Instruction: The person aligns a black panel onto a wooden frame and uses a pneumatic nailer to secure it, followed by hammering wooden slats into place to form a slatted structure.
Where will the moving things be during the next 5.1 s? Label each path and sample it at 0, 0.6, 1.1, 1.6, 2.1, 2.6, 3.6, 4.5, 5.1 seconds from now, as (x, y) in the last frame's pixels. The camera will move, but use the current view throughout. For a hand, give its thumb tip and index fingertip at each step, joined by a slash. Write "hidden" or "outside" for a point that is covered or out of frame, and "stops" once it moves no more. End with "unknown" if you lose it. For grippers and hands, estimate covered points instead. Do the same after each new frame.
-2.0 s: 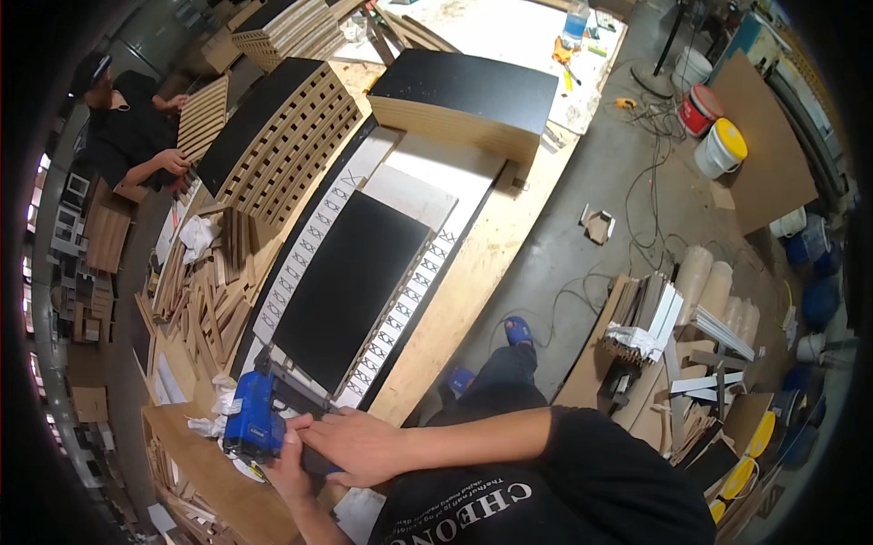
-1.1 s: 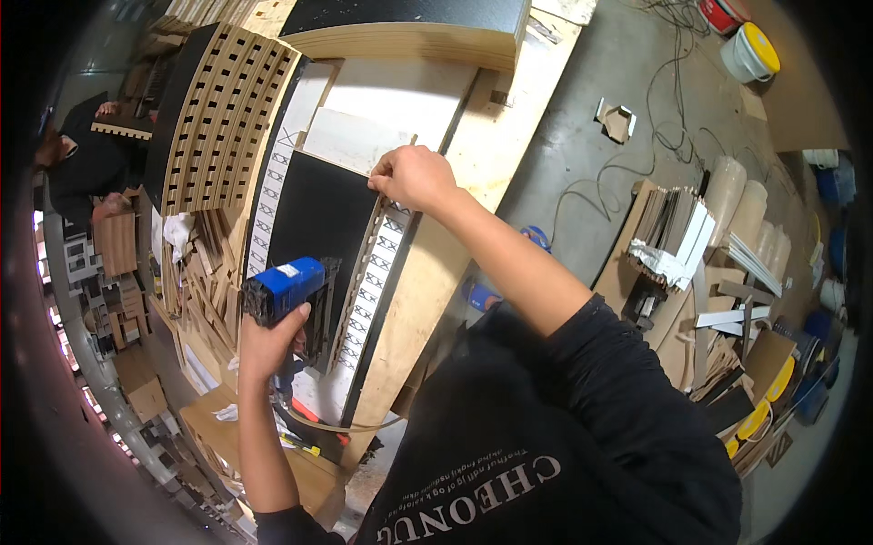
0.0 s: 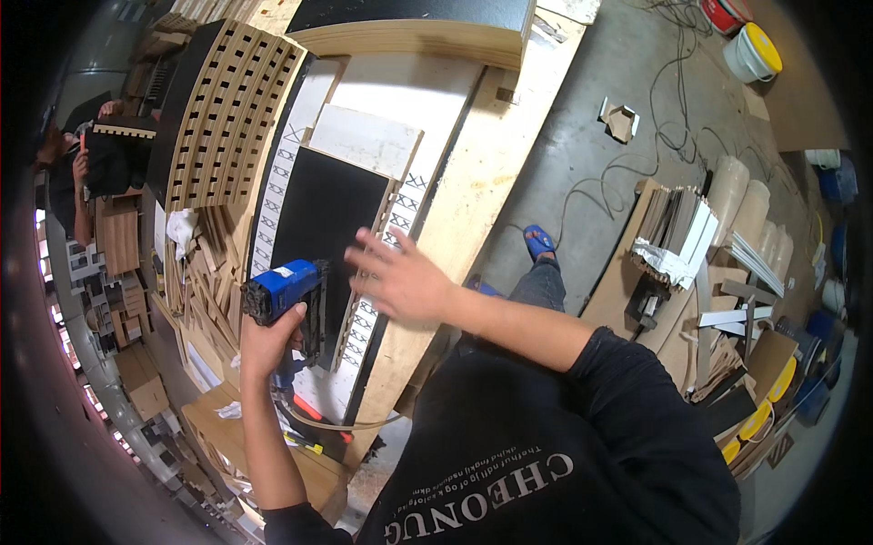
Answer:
blue pneumatic nailer: (289, 296) (308, 275) (296, 287) (302, 287) (308, 272) (312, 268) (318, 247) (320, 229) (327, 203)
left hand: (303, 307)/(295, 306) (321, 285)/(314, 292) (308, 298)/(300, 298) (321, 298)/(312, 303) (324, 284)/(314, 285) (325, 281)/(315, 283) (332, 260)/(321, 265) (336, 238)/(325, 240) (344, 209)/(333, 211)
right hand: (377, 298)/(359, 272) (387, 180)/(397, 181) stops

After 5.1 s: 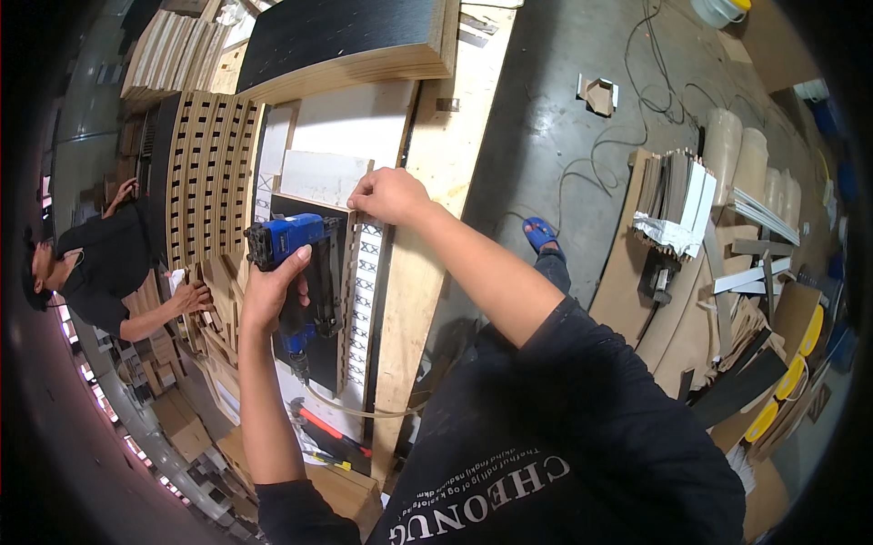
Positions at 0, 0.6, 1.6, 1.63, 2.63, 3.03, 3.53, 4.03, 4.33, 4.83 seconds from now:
blue pneumatic nailer: (296, 245) (296, 242) (315, 437) stops
orange-handled claw hammer: (321, 424) (321, 424) (321, 404) (321, 405) (359, 412) (378, 381) (372, 373) (359, 366) (360, 331) (353, 302)
left hand: (308, 249)/(303, 251) (307, 249)/(303, 252) (324, 407)/(309, 413) (329, 406)/(315, 411) (348, 414)/(336, 406) (367, 388)/(353, 378) (361, 377)/(348, 368) (356, 366)/(346, 359) (355, 332)/(345, 330) (352, 302)/(344, 298)
right hand: (356, 202)/(361, 205) (361, 200)/(362, 202) (370, 186)/(369, 158) (367, 193)/(359, 163) (320, 305)/(298, 294) (313, 297)/(300, 289) (305, 293)/(315, 287) (333, 222)/(321, 200) (350, 218)/(345, 201) (350, 220)/(343, 203)

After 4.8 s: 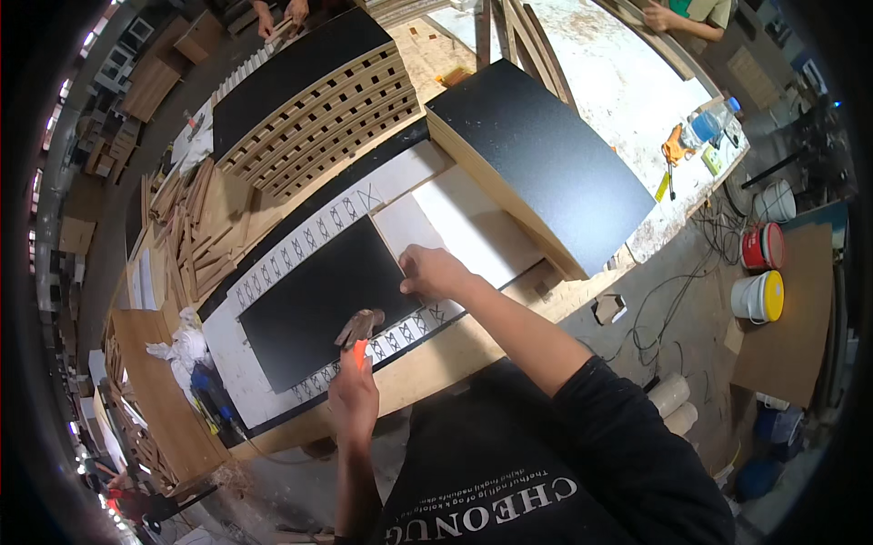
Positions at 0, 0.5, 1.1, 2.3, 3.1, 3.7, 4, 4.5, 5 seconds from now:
orange-handled claw hammer: (359, 353) (347, 308) (254, 353) (229, 400) stops
black panel with wooden slats: (329, 304) (329, 304) (329, 304) (310, 320) (366, 340) (370, 336) (369, 336) (365, 335) (342, 308)
left hand: (367, 362)/(358, 349) (359, 313)/(344, 293) (266, 352)/(255, 347) (252, 375)/(231, 366) (286, 395)/(289, 378) (309, 388)/(294, 373) (302, 366)/(289, 355) (293, 364)/(284, 355) (255, 354)/(238, 343)
right hand: (405, 291)/(408, 268) (410, 290)/(413, 267) (419, 285)/(423, 262) (439, 261)/(430, 245) (474, 351)/(466, 299) (472, 318)/(481, 289) (470, 318)/(478, 293) (460, 321)/(470, 299) (445, 304)/(460, 261)

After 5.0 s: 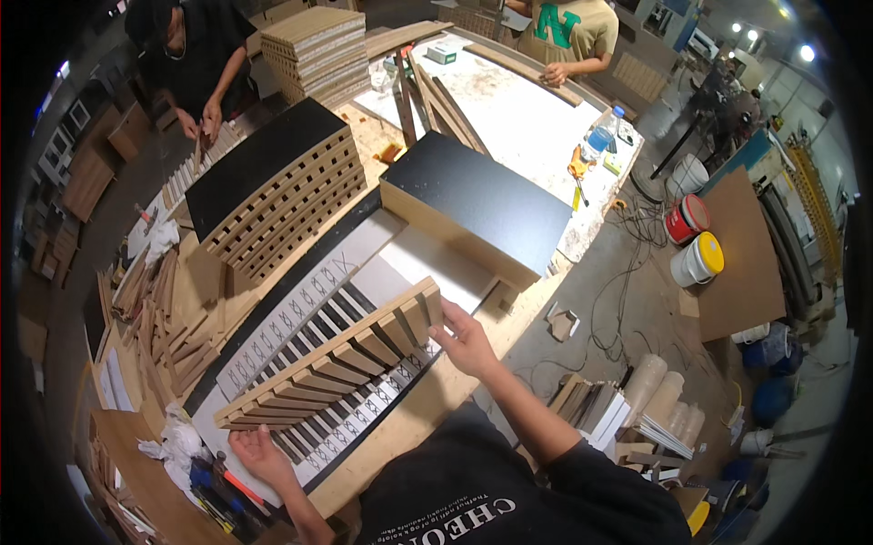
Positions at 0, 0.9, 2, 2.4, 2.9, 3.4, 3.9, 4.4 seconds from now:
black panel with wooden slats: (341, 362) (346, 372) (383, 349) (317, 366) (296, 388) (339, 341) (287, 289) (286, 293)
left hand: (262, 429)/(243, 422) (286, 434)/(277, 426) (381, 501)/(302, 460) (214, 427)/(211, 405) (224, 385)/(234, 369) (277, 432)/(284, 367) (338, 466)/(261, 438) (331, 468)/(269, 449)
right hand: (431, 333)/(433, 295) (431, 329)/(440, 308) (436, 313)/(426, 311) (446, 315)/(428, 309) (415, 362)/(372, 349) (372, 279)/(377, 244) (319, 242)/(292, 248) (320, 244)/(294, 250)

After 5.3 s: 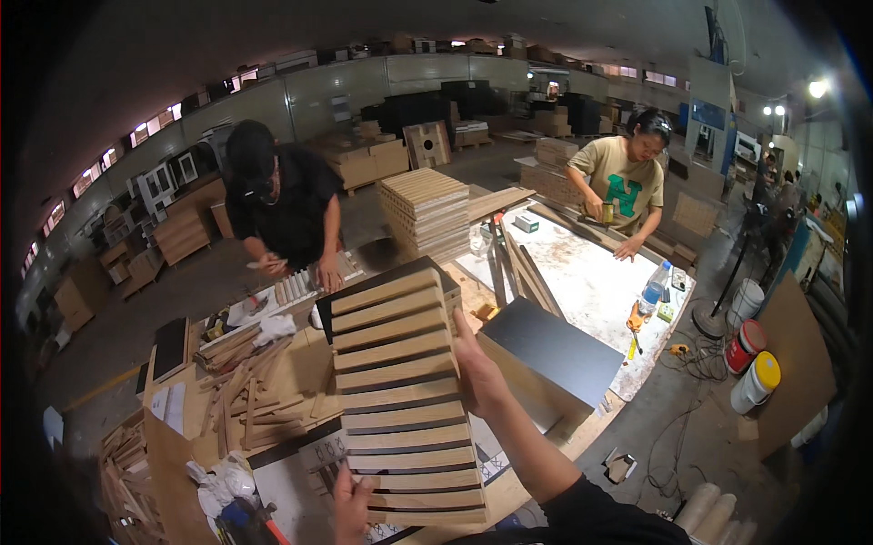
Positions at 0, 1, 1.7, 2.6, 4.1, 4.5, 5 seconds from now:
black panel with wooden slats: (405, 398) (385, 398) (420, 409) (399, 434) (411, 468) (407, 452) (416, 452)
left hand: (370, 477)/(361, 451) (379, 480)/(409, 471) (387, 480)/(380, 460) (386, 501)/(363, 479) (319, 470)/(312, 459) (315, 401)/(313, 410) (340, 400)/(337, 395)
right hand: (463, 338)/(454, 313) (408, 371)/(386, 379) (471, 351)/(430, 354) (447, 432)/(445, 402) (507, 444)/(505, 427) (503, 464)/(489, 469) (506, 469)/(491, 474)

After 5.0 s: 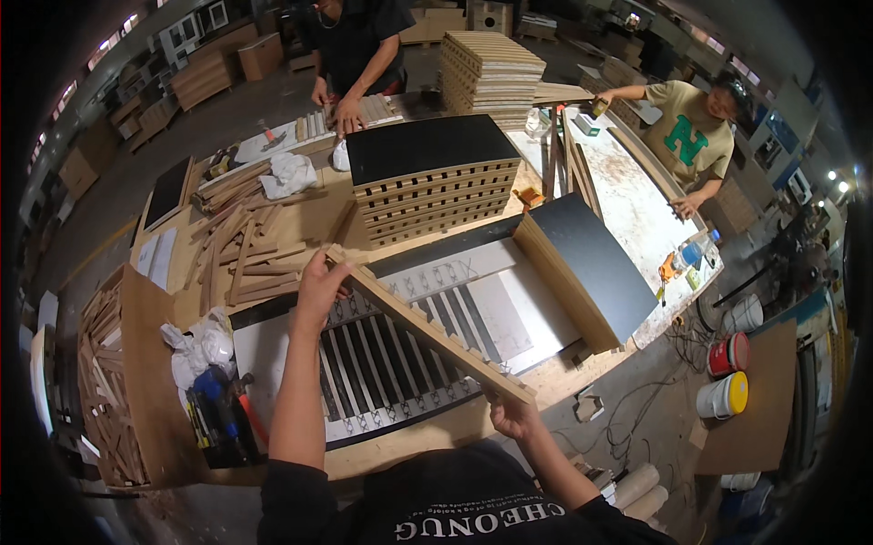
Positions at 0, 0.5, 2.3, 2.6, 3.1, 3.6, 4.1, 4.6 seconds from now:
black panel with wooden slats: (423, 337) (417, 335) (438, 373) (378, 371) (365, 379) (369, 365) (391, 370) (396, 371)
left hand: (348, 259)/(344, 252) (353, 277)/(337, 256) (316, 366)/(323, 343) (262, 374)/(277, 364) (262, 397)/(274, 378) (287, 397)/(291, 381) (331, 302)/(324, 283) (351, 353)/(325, 315)
right hand: (508, 377)/(492, 378) (511, 377)/(493, 370) (542, 370)/(552, 342) (489, 342)/(494, 316) (478, 343)/(482, 318) (494, 346)/(486, 331) (418, 310)/(437, 267) (442, 333)/(454, 307)

